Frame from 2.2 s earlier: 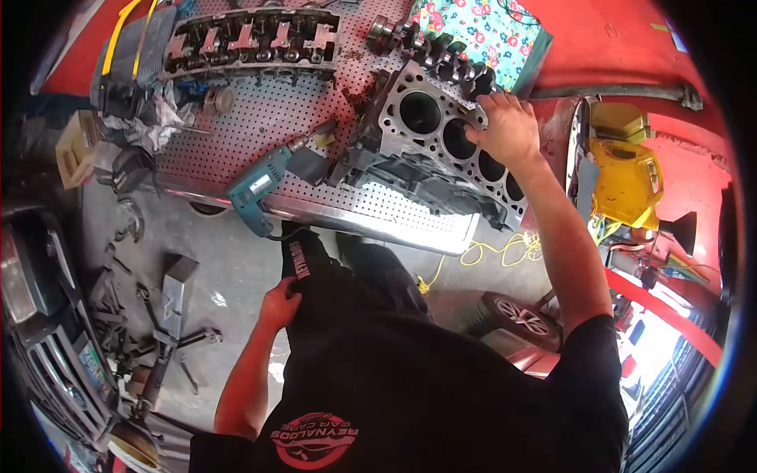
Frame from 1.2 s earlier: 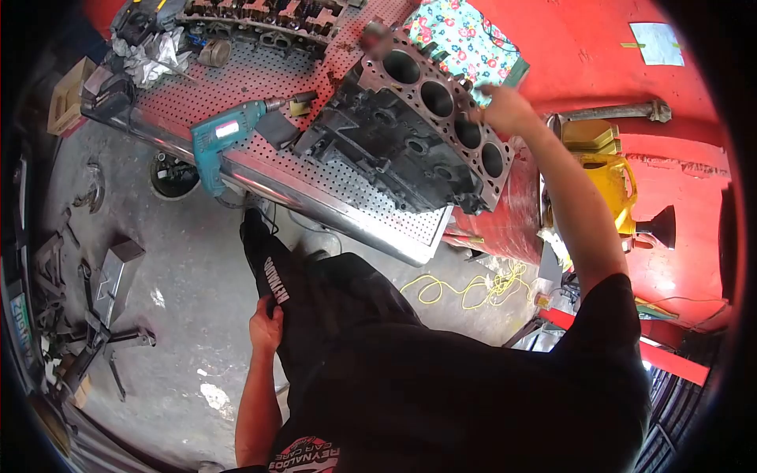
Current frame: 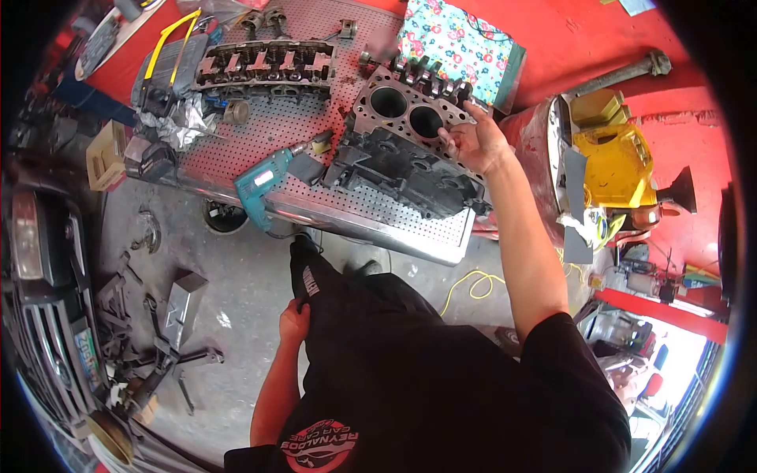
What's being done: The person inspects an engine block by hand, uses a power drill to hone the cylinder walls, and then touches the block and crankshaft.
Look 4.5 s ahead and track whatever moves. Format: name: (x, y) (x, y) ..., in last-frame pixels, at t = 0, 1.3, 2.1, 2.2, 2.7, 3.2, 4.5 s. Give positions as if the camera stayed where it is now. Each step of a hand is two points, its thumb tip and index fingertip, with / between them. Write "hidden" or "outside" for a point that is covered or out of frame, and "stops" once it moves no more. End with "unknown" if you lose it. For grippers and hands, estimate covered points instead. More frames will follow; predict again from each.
left hand: (307, 304)/(299, 299) (385, 121)/(416, 123) (416, 94)/(421, 105) (411, 95)/(418, 107) (385, 111)/(411, 102) (216, 270)/(219, 251) (264, 196)/(264, 190)
right hand: (465, 101)/(444, 127) (503, 151)/(511, 152) (504, 152)/(510, 152) (504, 153)/(511, 152) (461, 131)/(485, 110) (437, 117)/(443, 98) (298, 166)/(307, 151)

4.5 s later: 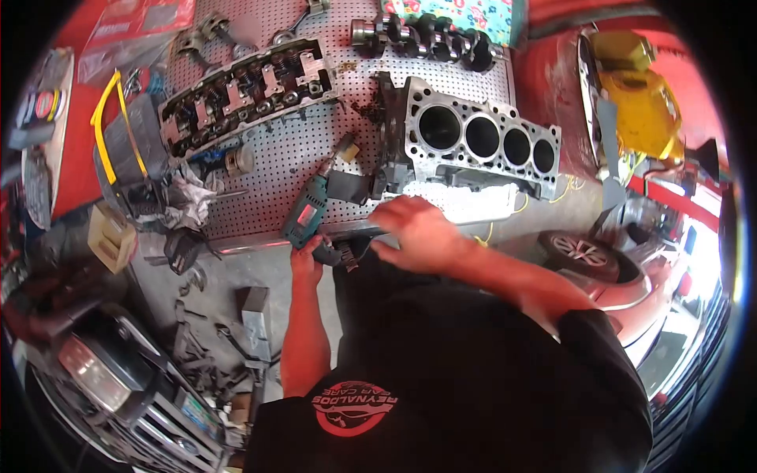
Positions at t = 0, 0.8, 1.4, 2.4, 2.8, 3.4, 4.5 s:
teal power drill with honing attachment: (307, 213) (401, 240) (532, 199) (547, 160) (546, 158) (537, 150) (542, 148)
left hand: (320, 238)/(313, 227) (355, 345)/(310, 255) (518, 267)/(498, 231) (552, 215)/(539, 200) (555, 208)/(540, 192) (548, 202)/(532, 188) (548, 199)/(537, 189)
right hand: (376, 245)/(375, 221) (420, 272)/(435, 248) (535, 196)/(566, 171) (527, 168)/(570, 126) (519, 166)/(568, 123) (510, 166)/(563, 120) (518, 163)/(566, 117)

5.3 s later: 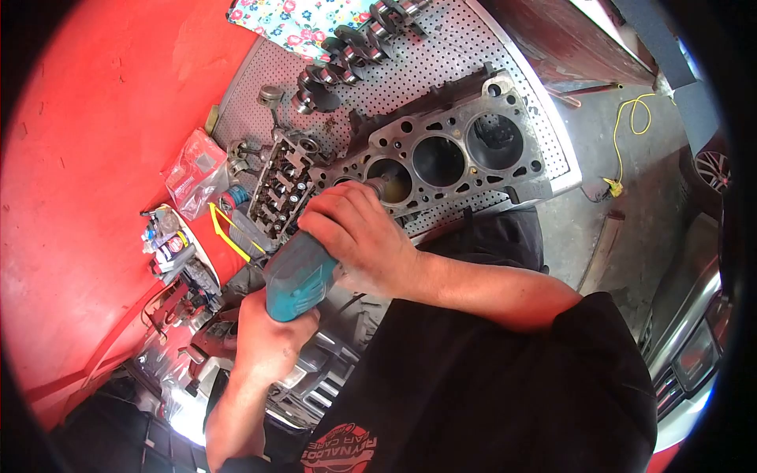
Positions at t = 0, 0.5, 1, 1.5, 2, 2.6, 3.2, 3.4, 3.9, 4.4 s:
teal power drill with honing attachment: (307, 263) (305, 281) (319, 265) (332, 254) (350, 227) (356, 211) (364, 201) (366, 202) (354, 227) (332, 261)
left hand: (311, 315)/(310, 304) (312, 331)/(311, 319) (323, 316)/(322, 302) (335, 301)/(334, 290) (349, 280)/(344, 264) (356, 258)/(354, 258) (365, 236)/(363, 240) (366, 237)/(365, 236) (353, 269)/(351, 254) (337, 306)/(330, 295)
right hand: (326, 263)/(302, 220) (323, 274)/(293, 238) (335, 259)/(309, 220) (344, 254)/(318, 214) (348, 277)/(312, 265) (350, 258)/(321, 236) (363, 238)/(332, 216) (364, 240)/(331, 218) (347, 274)/(314, 257) (337, 270)/(301, 243)

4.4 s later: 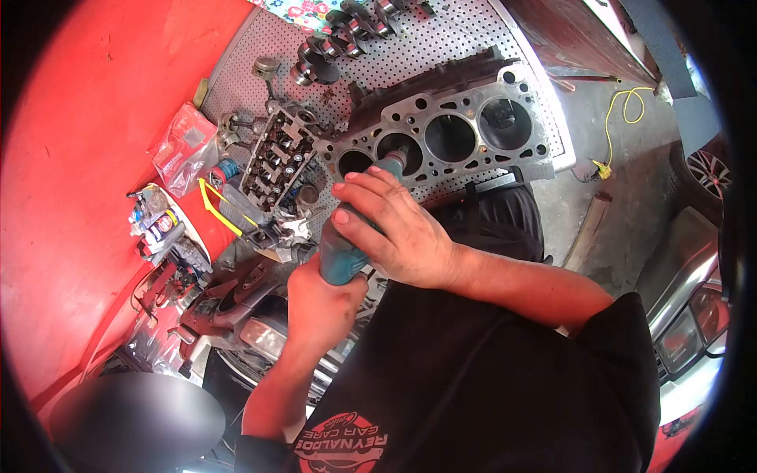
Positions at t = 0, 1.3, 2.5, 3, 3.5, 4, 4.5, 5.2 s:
teal power drill with honing attachment: (352, 233) (338, 252) (349, 237) (357, 225) (368, 197) (373, 184) (366, 204) (341, 244)
left hand: (356, 278)/(347, 267) (347, 299)/(339, 287) (355, 283)/(347, 274) (363, 269)/(353, 261) (378, 235)/(368, 234) (386, 220)/(377, 220) (372, 247)/(365, 245) (354, 293)/(347, 285)
right hand: (358, 242)/(328, 216) (346, 266)/(307, 249) (356, 249)/(322, 223) (365, 233)/(336, 202) (377, 210)/(358, 165) (384, 198)/(371, 153) (374, 217)/(351, 180) (350, 266)/(312, 241)

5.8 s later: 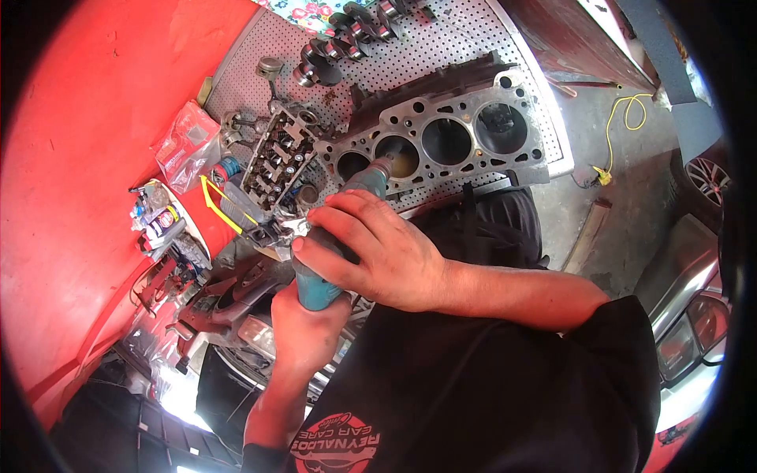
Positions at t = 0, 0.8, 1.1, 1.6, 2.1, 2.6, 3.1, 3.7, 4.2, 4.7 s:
teal power drill with honing attachment: (331, 248) (336, 239) (344, 228) (361, 201) (369, 191) (370, 185) (360, 210) (337, 240) (331, 254) (338, 242)
left hand: (341, 295)/(335, 283) (348, 285)/(341, 279) (355, 272)/(346, 267) (367, 242)/(361, 240) (377, 227)/(372, 226) (380, 220)/(373, 221) (366, 251)/(359, 250) (347, 287)/(340, 282) (343, 300)/(339, 293) (350, 286)/(345, 282)
right hand: (336, 268)/(299, 247) (346, 257)/(307, 230) (353, 244)/(318, 210) (369, 216)/(345, 177) (376, 206)/(359, 159) (380, 198)/(365, 152) (366, 223)/(341, 187) (347, 258)/(308, 231) (342, 270)/(299, 250) (346, 261)/(308, 236)

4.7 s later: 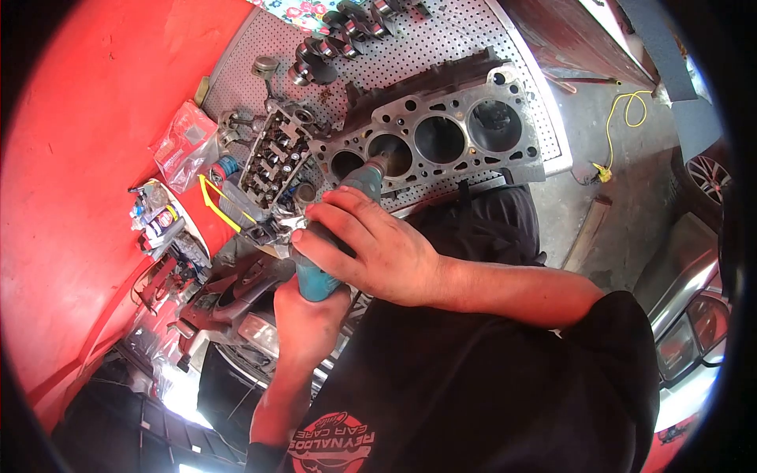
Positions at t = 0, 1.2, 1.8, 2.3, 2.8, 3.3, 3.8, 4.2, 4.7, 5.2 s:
teal power drill with honing attachment: (329, 242) (389, 208) (340, 280) (312, 295) (339, 267) (365, 253) (377, 229) (379, 221) stops
left hand: (342, 286)/(337, 282) (363, 221)/(360, 225) (279, 324)/(255, 287) (329, 324)/(325, 306) (311, 277)/(334, 263) (352, 240)/(371, 230) (357, 213)/(364, 206) (357, 203)/(360, 201) (344, 209)/(326, 212) (366, 150)/(322, 124)
right hand: (337, 262)/(297, 238) (354, 211)/(358, 155) (278, 349)/(254, 311) (321, 336)/(308, 338) (347, 292)/(344, 290) (381, 282)/(368, 280) (468, 166)/(461, 152) (454, 136)/(466, 95) (471, 136)/(480, 103) (471, 140)/(484, 110)

